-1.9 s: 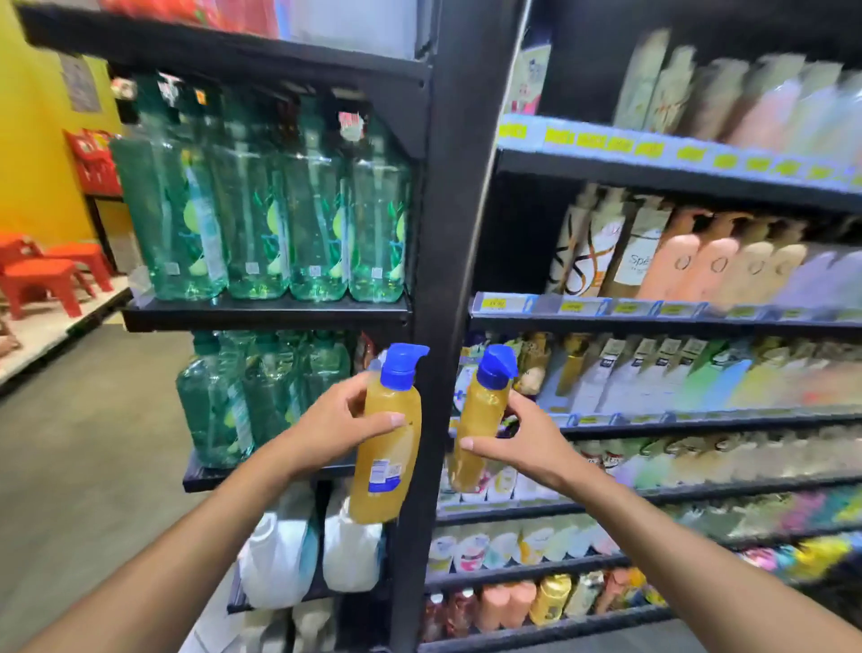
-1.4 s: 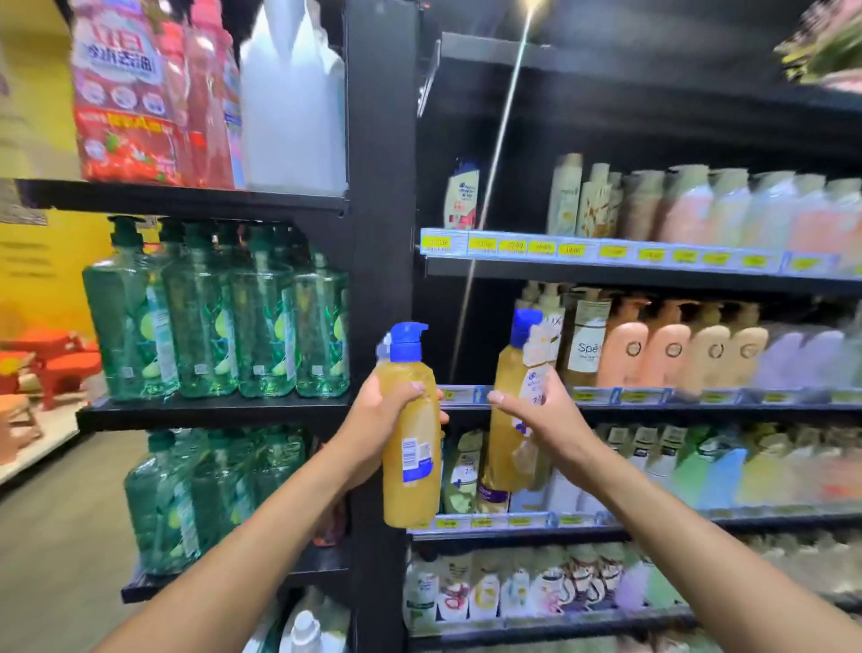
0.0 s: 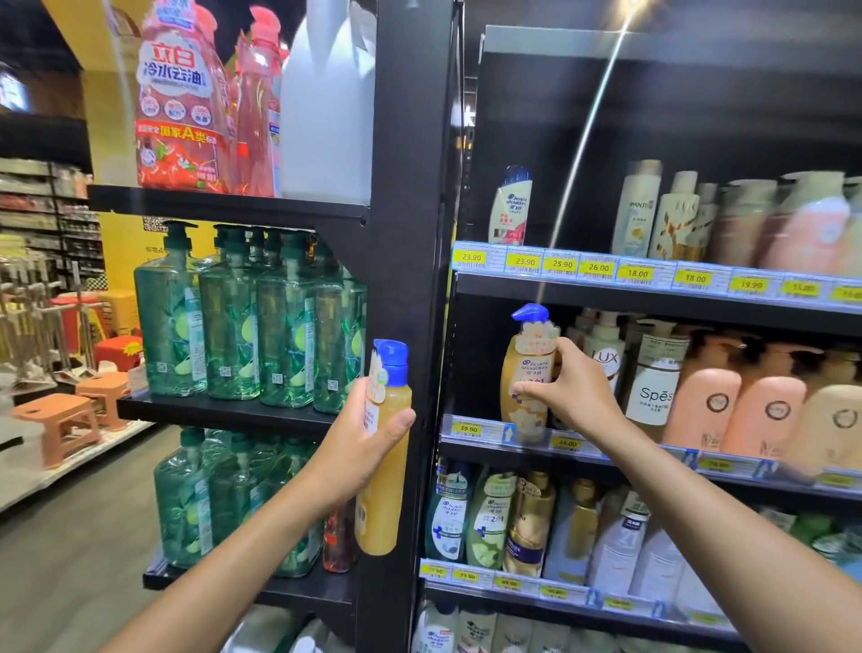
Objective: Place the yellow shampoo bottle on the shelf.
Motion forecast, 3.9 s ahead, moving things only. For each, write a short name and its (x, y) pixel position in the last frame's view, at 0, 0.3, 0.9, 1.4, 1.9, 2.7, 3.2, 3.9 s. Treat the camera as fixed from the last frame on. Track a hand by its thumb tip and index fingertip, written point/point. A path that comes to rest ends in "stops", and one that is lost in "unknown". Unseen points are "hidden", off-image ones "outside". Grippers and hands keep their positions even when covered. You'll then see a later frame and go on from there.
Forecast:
yellow shampoo bottle with blue pump: (382, 454) (391, 450) (399, 451) (416, 453) (475, 428) (482, 361) (479, 367) (478, 367)
left hand: (413, 410)/(399, 398) (424, 409)/(409, 396) (434, 413)/(413, 403) (467, 429)/(429, 402) (521, 421)/(476, 383) (465, 434)/(445, 374) stops
right hand: (514, 391)/(538, 361) (520, 388)/(557, 359) (523, 379)/(563, 360) (537, 369)/(555, 356) (462, 401)/(487, 392) (483, 358)/(491, 332) (477, 348)/(503, 317) (479, 343)/(498, 340)

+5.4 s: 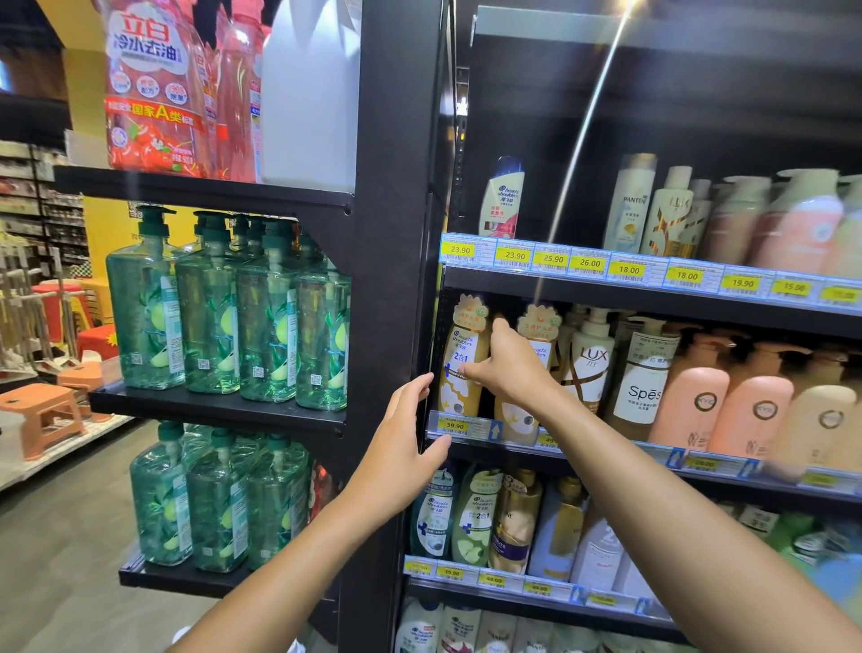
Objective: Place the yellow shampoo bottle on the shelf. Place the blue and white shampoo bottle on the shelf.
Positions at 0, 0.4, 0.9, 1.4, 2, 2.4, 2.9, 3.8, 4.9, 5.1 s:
left hand: (447, 435)/(430, 374) (447, 439)/(434, 379) (447, 443)/(436, 385) (446, 444)/(435, 385) (441, 448)/(435, 391) (380, 513)/(389, 473) outside outside outside outside
right hand: (457, 368)/(489, 335) (473, 390)/(489, 357) (473, 369)/(485, 372) (497, 385)/(509, 394) (512, 406)/(544, 399) (477, 501)/(491, 496) outside outside outside outside

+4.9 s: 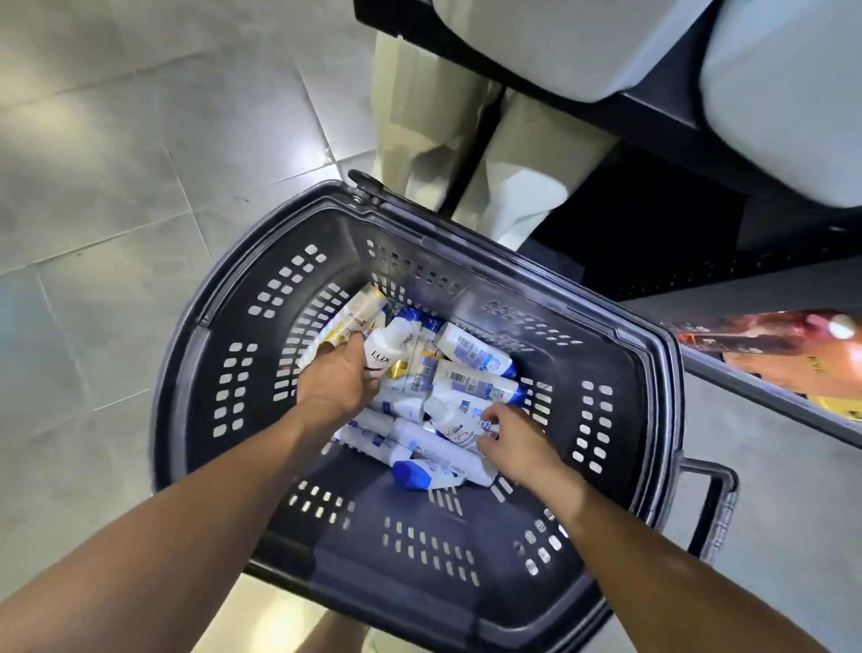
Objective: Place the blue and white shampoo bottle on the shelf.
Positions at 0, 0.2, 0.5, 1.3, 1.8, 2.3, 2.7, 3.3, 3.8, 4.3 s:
small white LUX bottle: (381, 351) (360, 367) (354, 375) (278, 343) hidden hidden hidden hidden hidden hidden
small white LUX bottle: (458, 424) (444, 415) (446, 411) (621, 350) hidden hidden hidden hidden hidden hidden
left hand: (375, 378)/(357, 350) (368, 393)/(344, 359) (367, 403)/(341, 367) (329, 415)/(283, 283) unknown
right hand: (479, 436)/(482, 414) (456, 431)/(455, 400) (445, 432)/(453, 408) (628, 363)/(646, 290) unknown

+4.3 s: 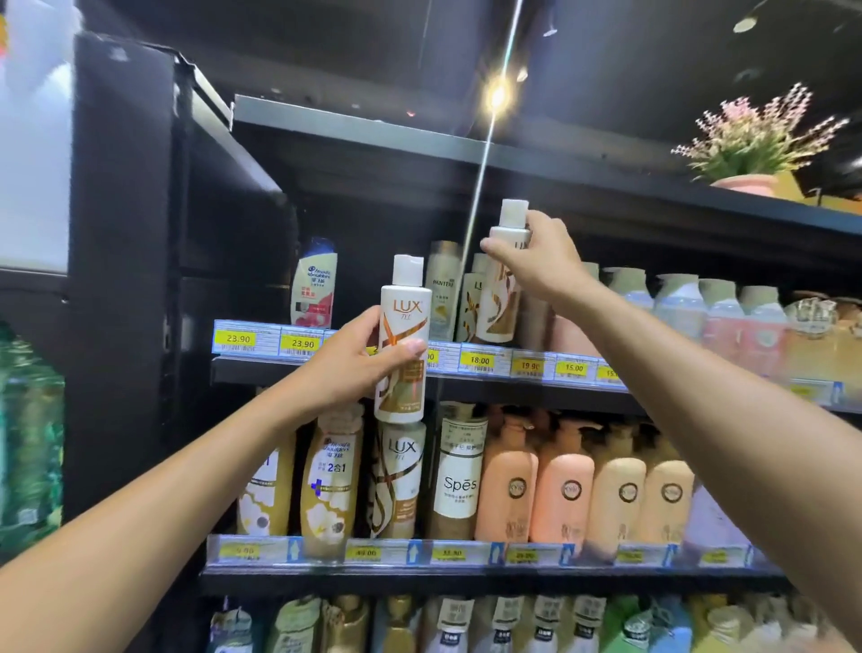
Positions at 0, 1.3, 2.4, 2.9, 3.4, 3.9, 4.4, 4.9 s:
small white LUX bottle: (403, 342) (465, 302) (501, 282) (502, 300) (498, 301) (495, 301) (482, 304) (482, 304)
small white LUX bottle: (502, 276) (479, 287) stops
left hand: (418, 341)/(413, 321) (485, 302)/(478, 275) (486, 297)/(483, 277) (487, 320)/(480, 303) (487, 321)/(477, 305) (474, 324)/(466, 307) (417, 391)/(415, 342) outside/(219, 575)
right hand: (484, 241)/(505, 236) (484, 283)/(481, 279) (512, 270)/(505, 271) (509, 298)/(498, 301) (500, 318)/(495, 306) (499, 324)/(501, 321) (497, 403)/(515, 361) outside/(376, 590)

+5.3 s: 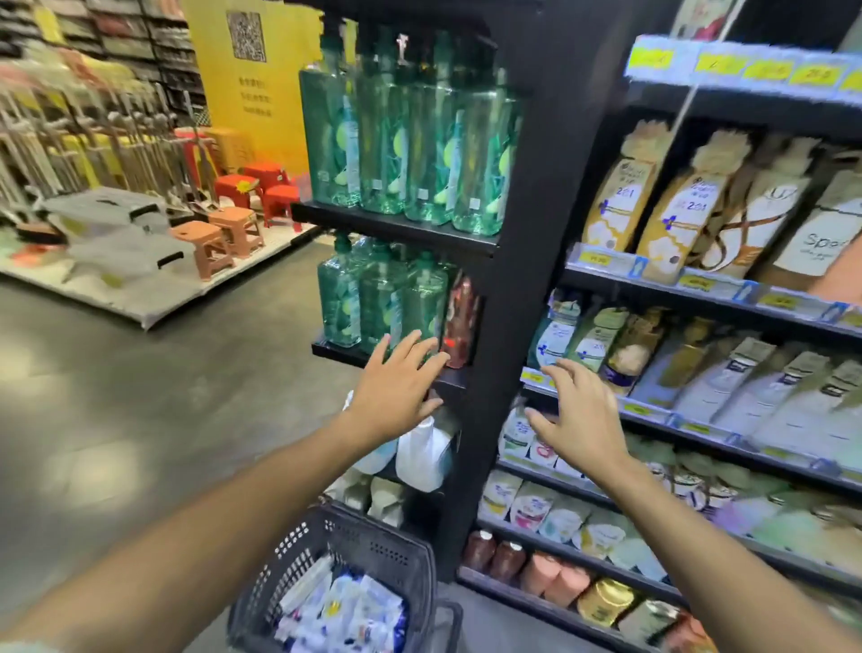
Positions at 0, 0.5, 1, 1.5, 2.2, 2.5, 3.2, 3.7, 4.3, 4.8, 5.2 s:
white shampoo bottle with pale blue label: hidden outside outside outside (359, 648) (352, 609) (307, 603) (238, 599) (236, 595) (244, 576) (277, 508)
blue and white shampoo bottle: hidden hidden hidden hidden hidden hidden hidden hidden (306, 629) (321, 571) (337, 513)
left hand: (434, 406)/(435, 359) (312, 498)/(319, 461) (305, 579)/(311, 549) (304, 618)/(308, 592) (300, 599)/(298, 586) (327, 577)/(321, 585) (298, 591)/(301, 585) (238, 580)/(241, 577) (235, 578)/(240, 571) (246, 561)/(249, 552) (277, 496)/(280, 485)
right hand: (522, 414)/(539, 373) (392, 493)/(405, 465) (370, 586)/(381, 563) outside/(375, 650) outside (359, 633)/(356, 627) outside/(340, 639) (316, 628)/(320, 623) (302, 631)/(308, 626) (327, 576)/(324, 568) (344, 520)/(341, 509)

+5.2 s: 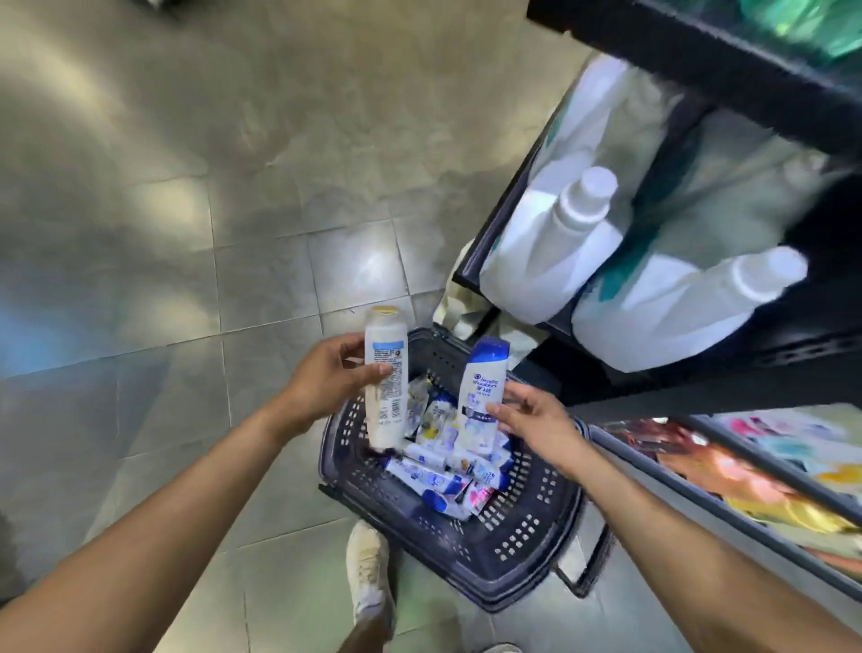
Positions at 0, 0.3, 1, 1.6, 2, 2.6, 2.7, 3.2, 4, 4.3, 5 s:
white shampoo bottle with pale blue label: (385, 378) (470, 362) hidden hidden hidden hidden hidden hidden hidden hidden hidden
blue and white shampoo bottle: (481, 396) (648, 410) hidden hidden hidden hidden hidden hidden hidden hidden hidden
left hand: (388, 369)/(392, 351) (474, 356)/(487, 322) unknown
right hand: (494, 411)/(488, 392) (633, 424)/(623, 385) unknown

